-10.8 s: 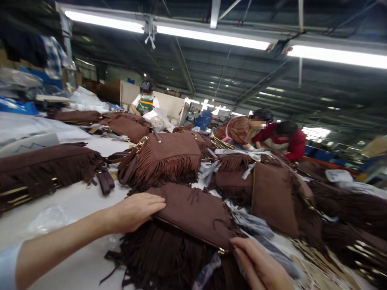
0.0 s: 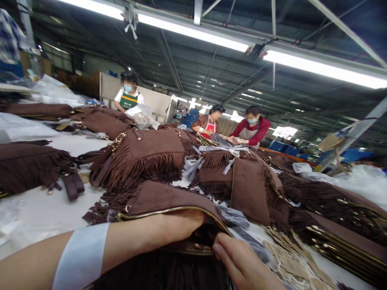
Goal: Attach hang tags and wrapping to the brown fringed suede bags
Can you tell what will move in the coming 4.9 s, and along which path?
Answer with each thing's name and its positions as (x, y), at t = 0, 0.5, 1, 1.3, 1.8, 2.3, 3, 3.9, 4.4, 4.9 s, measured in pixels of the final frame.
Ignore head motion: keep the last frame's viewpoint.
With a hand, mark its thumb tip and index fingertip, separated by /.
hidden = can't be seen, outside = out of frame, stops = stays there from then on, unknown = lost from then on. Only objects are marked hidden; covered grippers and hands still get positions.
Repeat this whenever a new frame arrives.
brown fringed suede bag: (169, 209) (172, 210) (171, 209) (171, 209) (169, 208) (169, 210) (159, 219) (162, 217) (164, 216) (166, 218)
left hand: (201, 218)/(211, 218) (201, 232)/(210, 234) (197, 225)/(205, 225) (198, 225)/(208, 222) (196, 222)/(202, 222) (196, 223)/(202, 224) (219, 244)/(220, 248) (225, 251)/(217, 255) (219, 241)/(213, 233) (220, 241)/(220, 259)
right hand: (218, 247)/(219, 262) (222, 251)/(221, 265) (214, 236)/(216, 251) (214, 233)/(212, 245) (209, 227)/(207, 233) (207, 227)/(205, 234) (238, 231)/(228, 220) (236, 227)/(221, 222) (240, 231)/(234, 231) (232, 239)/(226, 240)

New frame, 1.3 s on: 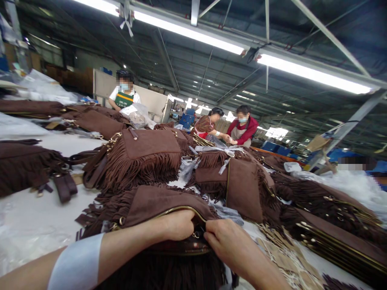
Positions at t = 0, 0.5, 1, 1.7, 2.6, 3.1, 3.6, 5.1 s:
brown fringed suede bag: (168, 209) (166, 208) (166, 210) (156, 220) (160, 218) (161, 217) (164, 218) (175, 227)
left hand: (195, 224)/(205, 221) (193, 222)/(198, 222) (193, 223)/(198, 223) (216, 242)/(217, 246) (221, 249)/(214, 253) (216, 239)/(210, 231) (217, 239)/(216, 257) (166, 205)/(160, 212)
right hand: (210, 232)/(209, 244) (205, 226)/(204, 232) (204, 226)/(202, 233) (234, 229)/(224, 219) (232, 226)/(218, 221) (236, 229)/(230, 229) (229, 237)/(222, 238) unknown

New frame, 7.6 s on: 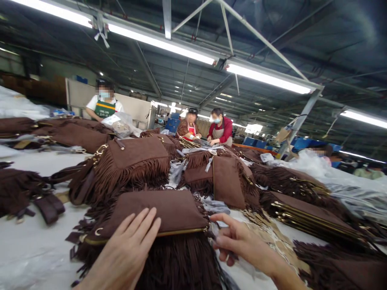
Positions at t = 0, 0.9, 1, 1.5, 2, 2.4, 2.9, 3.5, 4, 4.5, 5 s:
brown fringed suede bag: (154, 215) hidden hidden hidden (139, 207) (139, 207) (139, 207) (145, 206) (148, 205) (151, 209) (153, 208)
kraft hang tag with white string: hidden hidden hidden (265, 232) (267, 214) (265, 214) (243, 272) (203, 228) (203, 230) (195, 249) (197, 241)
right hand: (217, 241)/(212, 224) (215, 261)/(206, 244) (238, 248)/(232, 246) (268, 243)/(256, 232) (264, 221)/(263, 222) (260, 224)/(252, 221) (249, 271)/(236, 239) (203, 229)/(202, 237) (204, 228)/(204, 239) (197, 247)/(200, 257) (198, 237)/(195, 250)

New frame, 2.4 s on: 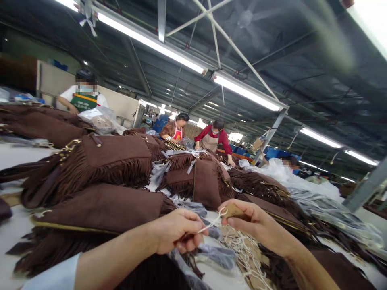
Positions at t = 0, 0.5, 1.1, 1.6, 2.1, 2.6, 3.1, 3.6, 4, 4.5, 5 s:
brown fringed suede bag: (106, 209) (106, 209) (115, 207) (120, 206) (123, 210) (125, 210) (129, 208) (125, 210) (125, 212) stops
kraft hang tag with white string: (232, 212) (208, 268) (176, 228) (176, 230) (165, 250) (169, 242) (174, 236) (158, 243) (156, 247) (153, 251) (148, 260)
left hand: (208, 233)/(207, 232) (179, 233)/(191, 238) (166, 225)/(178, 225) (164, 242)/(169, 238) (164, 237)/(163, 243) (159, 237)/(165, 236) (156, 233)/(162, 234) (155, 241)/(155, 249) (150, 248)/(153, 256) (149, 245)/(156, 251) (157, 242)/(155, 259)
right hand: (227, 221)/(221, 219) (215, 267)/(207, 238) (176, 229)/(174, 238) (177, 229)/(177, 239) (168, 248)/(170, 258) (170, 238)/(167, 251) (175, 237)/(172, 251) (161, 244)/(157, 256) (158, 249)/(154, 263) (153, 252)/(149, 265) (151, 263)/(146, 268)

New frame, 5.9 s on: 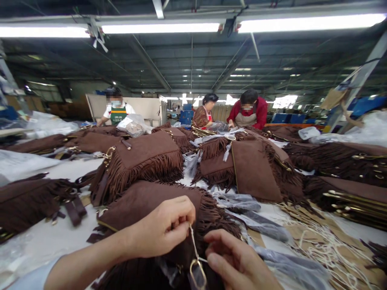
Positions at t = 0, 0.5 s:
kraft hang tag with white string: (197, 250) (199, 228)
left hand: (184, 226)/(189, 233) (193, 229)/(195, 237)
right hand: (207, 259)/(200, 248) (199, 221)/(204, 236)

